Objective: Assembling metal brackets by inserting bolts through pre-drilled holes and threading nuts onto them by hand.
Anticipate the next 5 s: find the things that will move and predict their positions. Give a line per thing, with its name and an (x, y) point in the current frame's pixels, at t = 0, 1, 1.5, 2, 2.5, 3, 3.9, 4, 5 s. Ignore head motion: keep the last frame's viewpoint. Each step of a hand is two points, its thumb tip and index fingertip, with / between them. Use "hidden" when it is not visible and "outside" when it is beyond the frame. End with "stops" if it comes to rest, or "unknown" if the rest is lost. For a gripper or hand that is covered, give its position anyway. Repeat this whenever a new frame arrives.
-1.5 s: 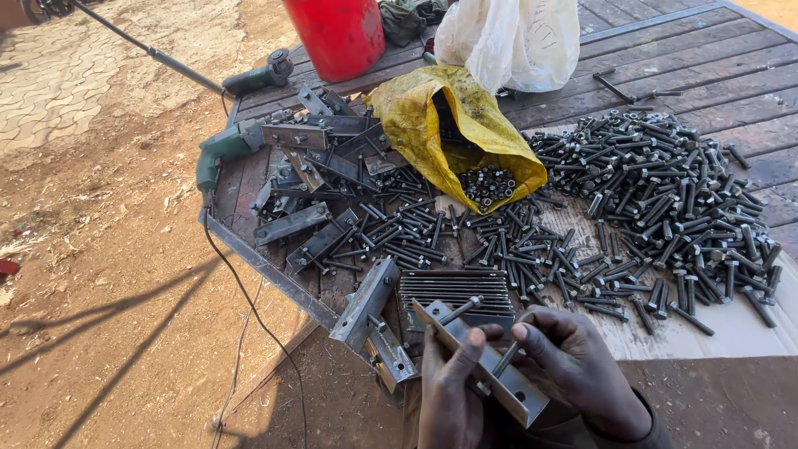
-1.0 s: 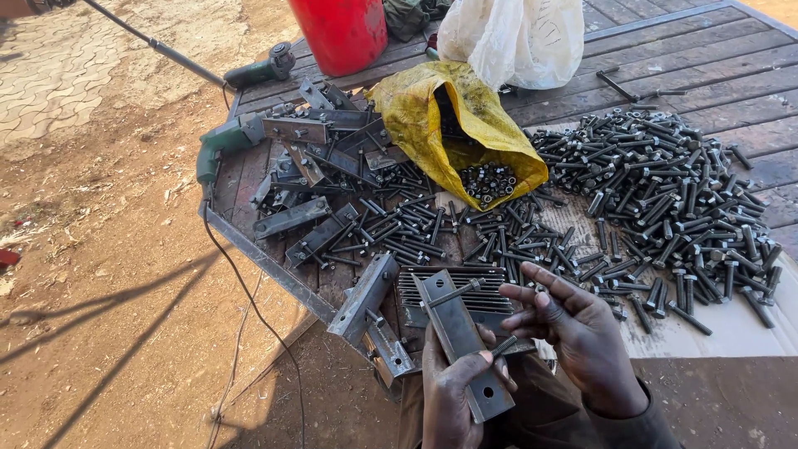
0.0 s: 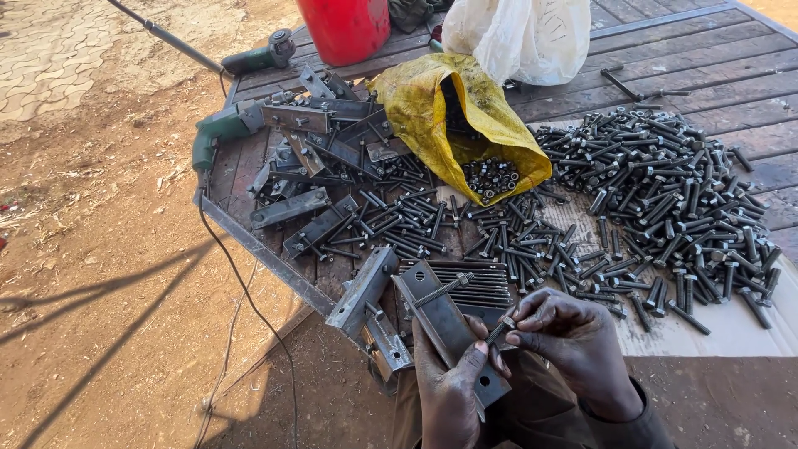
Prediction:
steel angle bracket with two bolts: (450, 337) (465, 334) (448, 335) (450, 335) (454, 342) (443, 339) (358, 257) (350, 266) (350, 266)
small hex nut: (509, 322) (513, 346) (509, 333) (510, 336) (509, 350) (490, 345) hidden hidden hidden
left hand: (486, 340)/(455, 303) (506, 352)/(479, 323) (482, 348)/(467, 317) (482, 353)/(469, 322) (486, 357)/(469, 316) (474, 352)/(455, 317) (381, 268)/(364, 268) (416, 274)/(408, 296) (436, 319)/(437, 346)
right hand: (507, 339)/(521, 336) (512, 328)/(541, 356) (536, 318)/(517, 316) (534, 329)/(512, 335) (541, 324)/(517, 350) (530, 326)/(521, 363) (502, 308)/(508, 303) (502, 309)/(509, 300) (461, 218)/(425, 197)

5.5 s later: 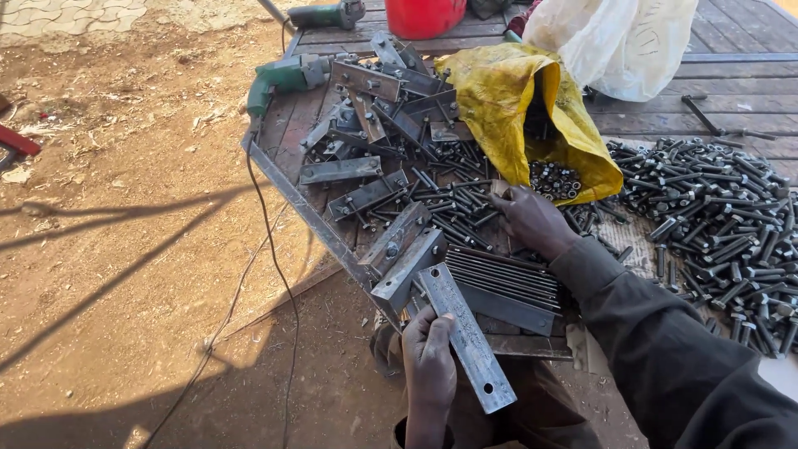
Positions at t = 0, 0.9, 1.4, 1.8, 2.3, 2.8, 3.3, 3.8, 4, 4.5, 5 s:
steel angle bracket: (465, 338) (477, 328) (482, 339) (463, 330) (458, 328) (462, 341) (455, 356) (489, 370) (496, 370) (483, 369) (505, 382)
hex bolt: (474, 183) (493, 284) (494, 293) (444, 291) (430, 284) (452, 311) hidden hidden hidden (499, 326) (520, 342)
hex bolt: hidden (528, 273) (507, 321) (492, 357) (481, 360) (483, 379) (470, 397) (495, 414) (502, 414) (496, 426) (544, 414)
small hex nut: hidden hidden hidden hidden hidden hidden hidden hidden hidden (547, 283) (541, 329)
left hand: (448, 317)/(443, 337) (446, 305)/(464, 293) (450, 305)/(474, 292) (448, 300)/(453, 294) (437, 304)/(434, 289) (467, 315)/(458, 302) (468, 319)/(449, 330) (510, 324)/(488, 325) (517, 326)/(497, 327) (492, 346)/(495, 323) (506, 363)/(520, 339)
right hand: (503, 217)/(488, 194) (518, 284)/(510, 264) (502, 305)/(493, 270) (506, 360)/(509, 351) (515, 290)/(503, 278) (561, 180)/(572, 166) (551, 167)/(559, 157) (585, 161)/(585, 148) (589, 162)/(578, 146) (550, 281)/(557, 278) (544, 341)/(557, 339)

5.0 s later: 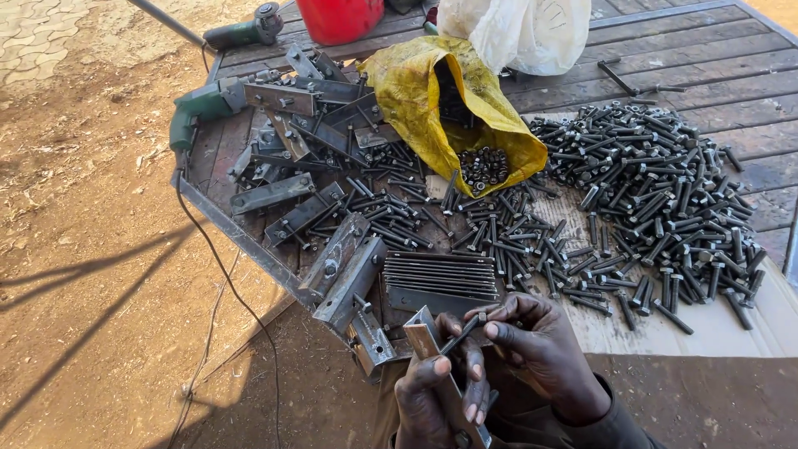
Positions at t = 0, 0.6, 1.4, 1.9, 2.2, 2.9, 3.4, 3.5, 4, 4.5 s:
hex bolt: (460, 335) (472, 344) (472, 343) (470, 346) (469, 345) (473, 346) (480, 350) (478, 349) (480, 351) (471, 348)
hex bolt: (487, 404) (495, 414) (499, 416) (498, 419) (500, 426) (495, 419) (500, 418) (501, 422) (504, 425) (492, 417)
small hex nut: (481, 318) (495, 326) (500, 329) (498, 333) (496, 331) (500, 335) (503, 339) (502, 337) (502, 341) (490, 339)
left hand: (445, 360)/(459, 332) (453, 367)/(469, 337) (448, 366)/(469, 341) (443, 359)/(464, 336) (442, 360)/(463, 337) (445, 360)/(467, 341) (453, 365)/(476, 344) (456, 363)/(477, 342) (456, 366)/(477, 345) (448, 364)/(469, 345)
right hand: (485, 329)/(497, 325) (493, 319)/(485, 328) (523, 311)/(492, 327) (518, 307)/(506, 341) (516, 311)/(499, 314) (499, 335)/(490, 315) (506, 334)/(508, 286) (521, 313)/(516, 287) (509, 324)/(509, 296) (519, 330)/(501, 296)

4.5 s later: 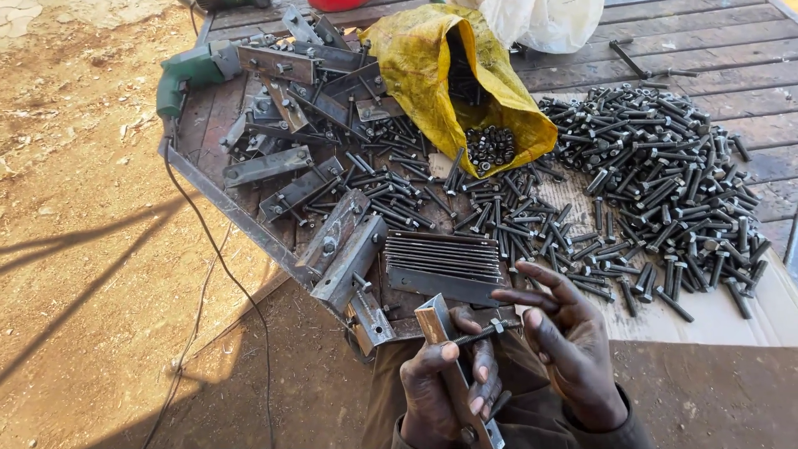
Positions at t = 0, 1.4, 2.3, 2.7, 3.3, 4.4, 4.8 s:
steel angle bracket: (458, 373) (461, 361) (463, 350) (474, 348) (452, 346) (372, 233) (358, 252)
hex bolt: (478, 334) (451, 304) (451, 299) (476, 305) (453, 302) (383, 226) (385, 225)
hex bolt: (497, 404) (482, 368) (507, 356) (522, 365) (504, 360) (386, 289) (355, 270)
small hex nut: (497, 326) (469, 294) (472, 282) (500, 295) (476, 294) hidden hidden
small hex nut: hidden (543, 318) (519, 350) (531, 360) (508, 357) hidden hidden
left hand: (454, 350)/(475, 331) (478, 352)/(455, 314) (504, 362)/(432, 287) (519, 371)/(441, 281) (494, 361)/(417, 286) (384, 255)/(352, 210) (447, 273)/(441, 301)
right hand: (529, 317)/(509, 282) (553, 314)/(524, 304) (517, 362)/(506, 341) (542, 343)/(523, 364) (543, 337)/(529, 357) (521, 327)/(516, 358) (495, 301)/(505, 297)

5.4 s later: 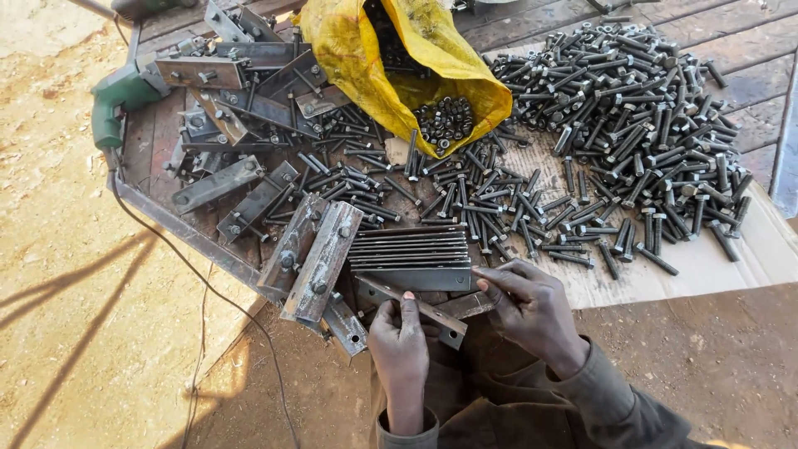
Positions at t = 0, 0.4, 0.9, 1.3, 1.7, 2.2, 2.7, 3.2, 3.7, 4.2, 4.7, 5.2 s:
steel angle bracket: (411, 309) (414, 312) (413, 311) (414, 311) (414, 312) (406, 316) (437, 361) (402, 374) (397, 372) (421, 371) (404, 377) (402, 376)
left hand: (408, 292)/(418, 310) (410, 292)/(419, 314) (410, 293)/(420, 313) (410, 292)/(421, 314) (410, 292)/(420, 314) (405, 310)/(413, 334) (434, 348)/(444, 338) (406, 349)/(423, 349) (414, 348)/(422, 350) (432, 349)/(438, 342) (416, 353)/(420, 341) (407, 356)/(406, 343)
right hand: (481, 290)/(480, 264) (486, 272)/(473, 250) (483, 263)/(476, 243) (485, 254)/(478, 235) (488, 248)/(471, 223) (490, 254)/(478, 240) (507, 173)/(498, 183) (467, 134)/(488, 130) (476, 132)/(472, 129) (441, 174)/(446, 172) (393, 155)/(401, 149) (398, 218)/(434, 237)

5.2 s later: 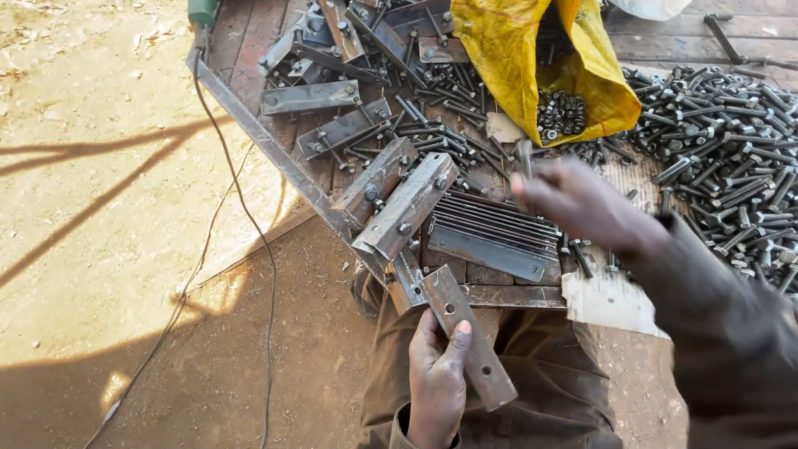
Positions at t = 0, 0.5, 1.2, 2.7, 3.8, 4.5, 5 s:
steel angle bracket: (469, 338) (502, 337) (494, 345) (488, 389) (483, 385) (479, 388) (491, 384)
hex bolt: hidden (505, 318) (471, 312) (511, 332) (507, 351) (502, 356) (503, 331)
hex bolt: (525, 160) (536, 297) (550, 350) (542, 417) (542, 424) (539, 434) (542, 405)
small hex nut: hidden hidden hidden (535, 325) (533, 348) (524, 353) (507, 329)
left hand: (466, 322)/(466, 310) (496, 325)/(490, 302) (480, 325)/(473, 306) (432, 317)/(482, 327) (430, 316)/(475, 347) (432, 314)/(474, 350) (434, 315)/(476, 320)
right hand: (511, 185)/(535, 215) (528, 324)/(569, 332) (541, 364)/(531, 359) (538, 334)/(522, 319) (562, 346)/(543, 362) (569, 352)/(535, 329) (565, 336)/(546, 313)

